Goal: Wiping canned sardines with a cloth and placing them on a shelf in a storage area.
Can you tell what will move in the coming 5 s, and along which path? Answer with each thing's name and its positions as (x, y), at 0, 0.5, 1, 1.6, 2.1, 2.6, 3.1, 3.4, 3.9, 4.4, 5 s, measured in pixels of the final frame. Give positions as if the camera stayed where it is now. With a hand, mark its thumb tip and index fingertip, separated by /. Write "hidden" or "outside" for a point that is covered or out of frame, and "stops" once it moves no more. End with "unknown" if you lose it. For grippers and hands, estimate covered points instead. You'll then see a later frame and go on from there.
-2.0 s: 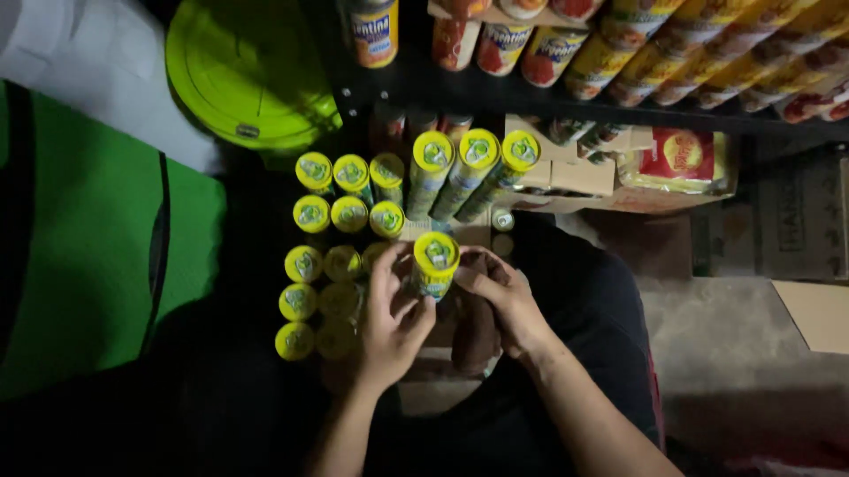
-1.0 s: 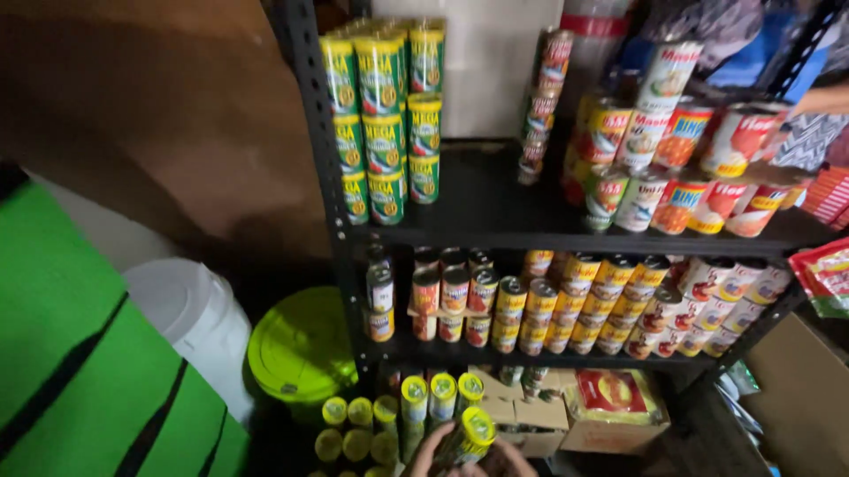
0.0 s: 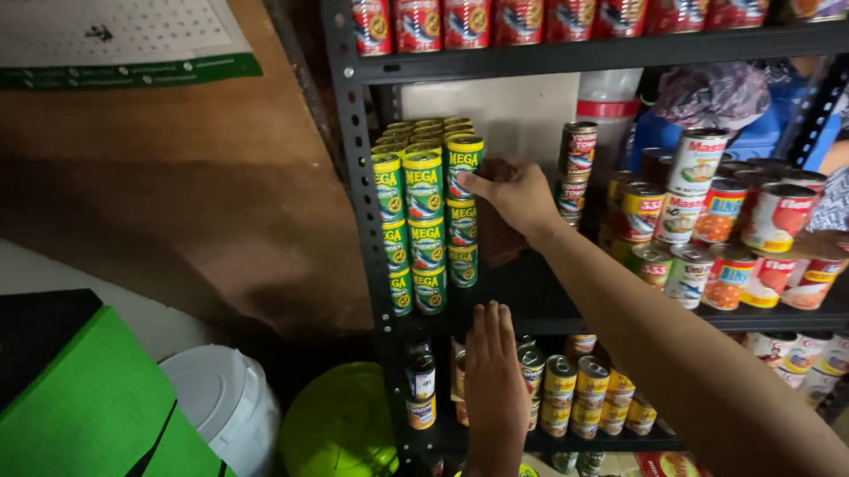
brown cloth: (499, 223) (498, 233) (570, 435) outside outside outside outside outside outside outside outside
green sardine can with yellow lid: (464, 167) (461, 170) (455, 191) hidden hidden hidden hidden hidden hidden hidden hidden
left hand: (507, 367)/(501, 309) (512, 371)/(499, 311) (500, 394)/(494, 333) outside outside outside outside outside outside outside outside
right hand: (465, 181)/(470, 168) (466, 194)/(473, 180) (560, 354)/(546, 374) outside outside outside outside outside outside outside outside

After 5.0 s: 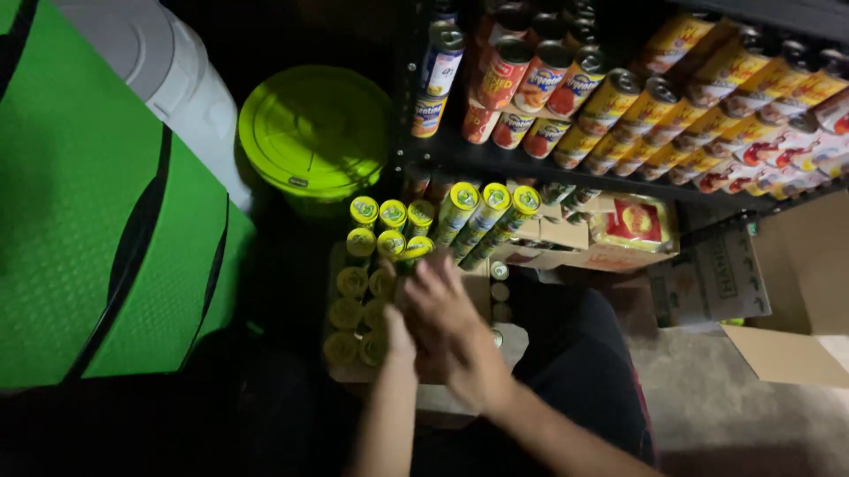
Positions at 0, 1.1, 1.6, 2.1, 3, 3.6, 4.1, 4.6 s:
brown cloth: (424, 331) (452, 329) (426, 315) (403, 298) (398, 318) (418, 291) (432, 281) (481, 289)
green sardine can with yellow lid: (415, 262) (427, 312) (397, 275) (376, 249) (362, 254) (388, 251) (391, 244) (389, 255)
left hand: (391, 262)/(413, 256) (412, 289)/(427, 276) unknown
right hand: (440, 336)/(409, 284) (462, 346)/(441, 280) (433, 305)/(408, 252) (416, 318)/(388, 265) (426, 328)/(392, 274) (415, 283)/(414, 269) (422, 257)/(439, 262) (461, 271)/(476, 252)

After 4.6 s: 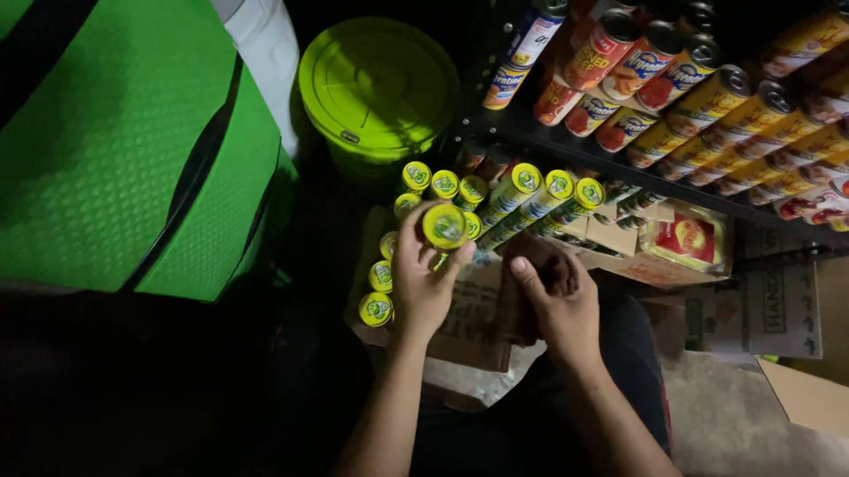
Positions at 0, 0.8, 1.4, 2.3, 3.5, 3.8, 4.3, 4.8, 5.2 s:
brown cloth: (527, 285) (483, 263) (487, 253) (540, 333) (806, 3) outside outside outside outside
green sardine can with yellow lid: (443, 232) (449, 246) (450, 235) (484, 252) outside outside outside outside outside
left hand: (481, 243)/(441, 204) (457, 268)/(445, 229) (463, 264)/(450, 231) (489, 263)/(464, 220) outside outside outside outside outside
right hand: (511, 263)/(526, 246) (470, 250)/(476, 239) (478, 258)/(485, 240) (548, 313)/(538, 292) outside outside outside outside outside

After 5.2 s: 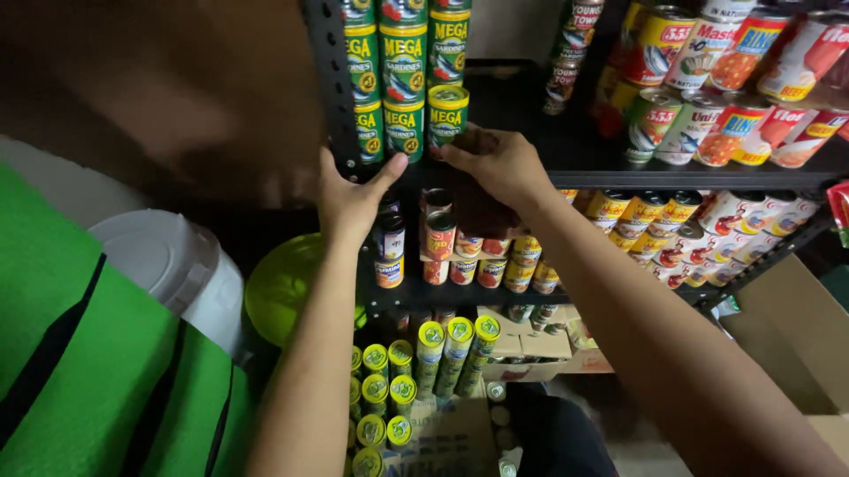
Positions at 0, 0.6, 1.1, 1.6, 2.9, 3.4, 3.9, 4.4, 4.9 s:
brown cloth: (480, 188) (479, 198) (475, 193) (518, 355) (496, 425) (465, 459) outside outside outside
green sardine can with yellow lid: (398, 433) (398, 433) (398, 433) (398, 433) (481, 456) (440, 446) (424, 436) (426, 428) (445, 420)
left hand: (414, 164)/(344, 133) (371, 231)/(304, 188) (323, 264)/(318, 253) (391, 378)/(381, 363) (485, 474)/(462, 427) (438, 425)/(410, 415) (422, 437)/(435, 420) (415, 424)/(422, 409) (414, 434)/(426, 414)
right hand: (428, 153)/(447, 135) (438, 159)/(452, 147) (449, 153)/(451, 143) (512, 303)/(525, 289) (508, 423)/(499, 413) (466, 453)/(459, 420) outside/(414, 443) outside/(403, 461) outside/(424, 440)

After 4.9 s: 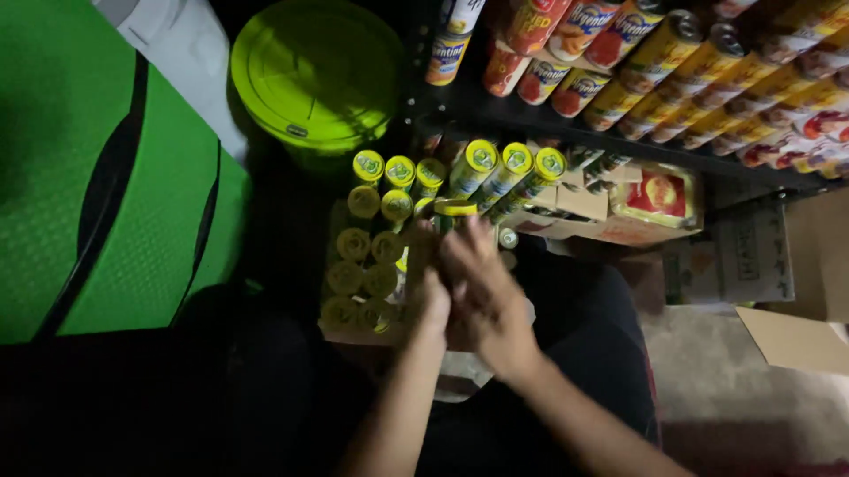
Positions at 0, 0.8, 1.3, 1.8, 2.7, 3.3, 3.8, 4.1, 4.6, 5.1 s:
brown cloth: (464, 285) (444, 299) (446, 294) (473, 272) (480, 266) (468, 271) (493, 285) (515, 268) (498, 251) (511, 245)
green sardine can with yellow lid: (455, 225) (433, 232) (439, 224) (443, 248) (429, 225) (423, 221) (438, 219) (455, 226) (449, 237) (447, 231)
left hand: (421, 231)/(435, 216) (426, 227)/(427, 215) (407, 229)/(429, 222) (431, 234)/(445, 229) (401, 214)/(443, 224) (412, 221)/(421, 221) (449, 216)/(416, 209) (482, 244)/(455, 193) (479, 248)/(465, 204) (459, 246)/(469, 201)
right hand: (458, 288)/(448, 231) (441, 299)/(436, 242) (442, 295)/(430, 241) (458, 258)/(455, 207) (459, 287)/(454, 253) (463, 287)/(455, 255) (484, 275)/(484, 255) (507, 270)/(513, 242) (496, 255)/(480, 224) (500, 244)/(491, 224)

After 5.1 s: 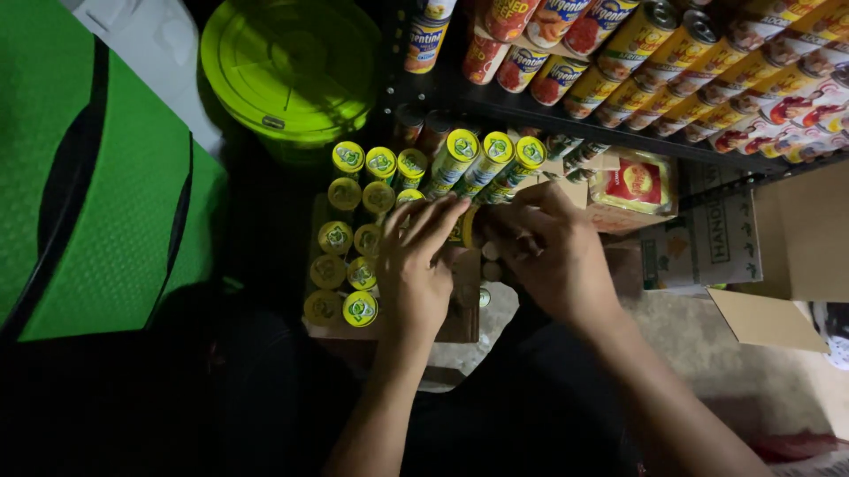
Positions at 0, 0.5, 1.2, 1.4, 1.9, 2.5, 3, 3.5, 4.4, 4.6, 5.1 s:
brown cloth: (512, 241) (506, 240) (513, 274) (538, 272) (548, 278) (525, 307) outside outside outside outside (446, 263)
green sardine can with yellow lid: (451, 227) (454, 223) (456, 217) (460, 220) (467, 241) (476, 275) outside outside outside outside hidden
left hand: (459, 243)/(471, 197) (450, 238)/(468, 197) (484, 238)/(437, 192) (471, 229)/(421, 178) (436, 228)/(473, 223) (438, 242)/(462, 250) outside outside outside outside (422, 283)/(406, 248)
right hand: (501, 241)/(492, 221) (495, 250)/(492, 224) (527, 253)/(534, 226) (540, 252)/(542, 249) (532, 258)/(531, 261) (491, 296)/(497, 253) outside outside outside outside (446, 240)/(442, 238)

